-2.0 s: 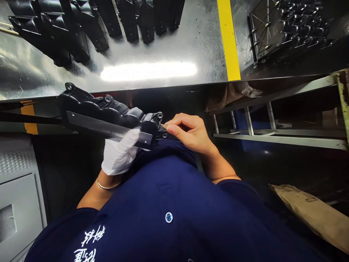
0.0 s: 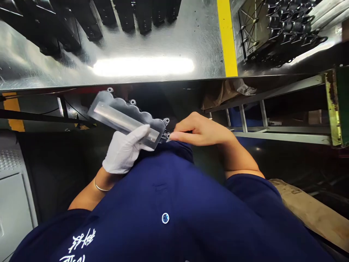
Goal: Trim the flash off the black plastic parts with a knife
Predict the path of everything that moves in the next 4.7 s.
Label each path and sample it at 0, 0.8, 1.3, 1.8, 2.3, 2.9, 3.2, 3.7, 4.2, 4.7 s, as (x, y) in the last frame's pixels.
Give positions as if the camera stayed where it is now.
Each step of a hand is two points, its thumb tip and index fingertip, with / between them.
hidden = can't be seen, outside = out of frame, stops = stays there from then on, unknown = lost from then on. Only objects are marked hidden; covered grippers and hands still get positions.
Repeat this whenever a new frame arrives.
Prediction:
black plastic housing: (129, 120) (151, 127) (151, 126) (162, 136) (156, 117) (155, 116) (150, 125) (140, 119) (143, 122) (143, 121)
slim metal utility knife: (174, 133) (198, 118) (199, 116) (196, 134) (185, 117) (189, 117) (182, 122) (176, 110) (165, 124) (166, 120)
left hand: (149, 124)/(145, 112) (158, 129)/(161, 130) (156, 127)/(158, 133) (151, 122)/(154, 143) (150, 127)/(152, 128) (148, 127)/(148, 125) (164, 130)/(160, 124) (153, 125)/(152, 118) (152, 128)/(153, 121) (154, 128)/(153, 119)
right hand: (171, 137)/(182, 142) (171, 156)/(186, 134) (170, 151)/(191, 134) (170, 157)/(164, 128) (156, 132)/(161, 106) (165, 132)/(157, 103) (158, 134)/(152, 110) (173, 114)/(163, 118) (167, 129)/(158, 124) (166, 122)/(161, 117)

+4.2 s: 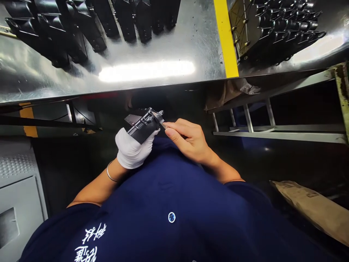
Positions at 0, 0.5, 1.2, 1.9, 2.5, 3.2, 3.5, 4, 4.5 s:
black plastic housing: (145, 126) (145, 124) (146, 127) (143, 122) (140, 115) (145, 120) (148, 124) (149, 125) (147, 130)
slim metal utility knife: (166, 127) (166, 122) (167, 126) (183, 112) (175, 118) (175, 118) (174, 119) (177, 114) (174, 98)
right hand: (167, 132)/(159, 127) (167, 124)/(162, 120) (168, 131)/(160, 127) (181, 112)/(176, 114) (151, 120)/(153, 113) (146, 121)/(155, 114) (151, 120)/(157, 119) (167, 110)/(155, 114) (175, 102)/(168, 102)

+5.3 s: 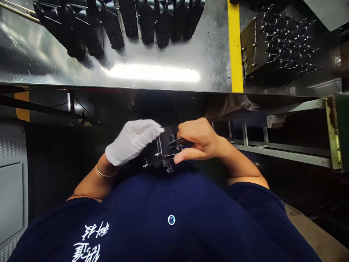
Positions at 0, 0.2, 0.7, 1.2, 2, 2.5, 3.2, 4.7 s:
black plastic housing: (162, 148) (162, 144) (161, 136) (159, 133) (159, 133) (154, 122) (156, 117) (168, 141)
slim metal utility knife: (182, 140) (186, 140) (181, 132) (176, 130) (176, 130) (185, 122) (185, 120) (187, 135)
left hand: (163, 128)/(158, 139) (161, 122)/(161, 132) (158, 115)/(158, 127) (155, 111)/(156, 122) (155, 111)/(157, 121) (142, 96)/(149, 109) (150, 110)/(149, 116) (173, 138)/(161, 140)
right hand: (173, 164)/(187, 147) (171, 155)/(187, 145) (170, 142)/(182, 138) (168, 137)/(178, 134) (169, 135)/(179, 135) (169, 134)/(169, 121) (170, 130)/(167, 114) (177, 157)/(191, 138)

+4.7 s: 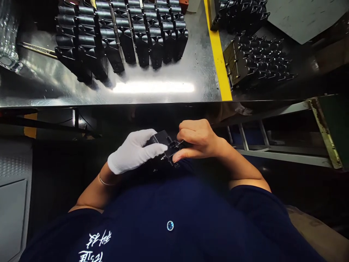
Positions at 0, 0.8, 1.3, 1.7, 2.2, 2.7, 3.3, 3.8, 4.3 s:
black plastic housing: (164, 149) (161, 141) (160, 138) (158, 144) (157, 143) (156, 145) (162, 145) (159, 126) (147, 92)
slim metal utility knife: (181, 143) (176, 136) (178, 129) (177, 137) (194, 124) (190, 127) (178, 137) (199, 128) (213, 78)
left hand: (168, 146)/(158, 149) (164, 134)/(155, 140) (164, 129)/(153, 136) (159, 128)/(152, 135) (156, 119)/(162, 127) (157, 122)/(160, 130) (161, 131)/(157, 141) (155, 118)/(155, 121) (147, 94)/(139, 72)
right hand: (172, 163)/(185, 145) (167, 148)/(180, 140) (170, 143)/(178, 133) (173, 151)/(182, 145) (175, 123)/(176, 128) (172, 127)/(174, 133) (179, 140)/(185, 149) (188, 139)/(183, 134) (189, 69)/(175, 73)

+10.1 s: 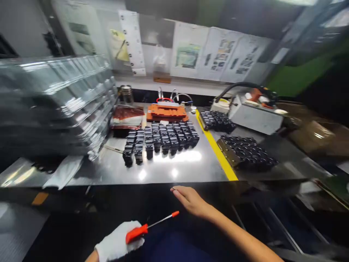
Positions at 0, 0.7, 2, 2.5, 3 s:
slim metal utility knife: (174, 190) (100, 169) (112, 169) stops
red air blow gun: (139, 232) outside (278, 234) (253, 226) hidden
left hand: (144, 234)/(142, 232) (101, 254)/(105, 251) (196, 138)/(194, 133) stops
right hand: (172, 192)/(171, 199) (101, 180)/(97, 171) (280, 241)/outside (260, 236)/(267, 257) unknown

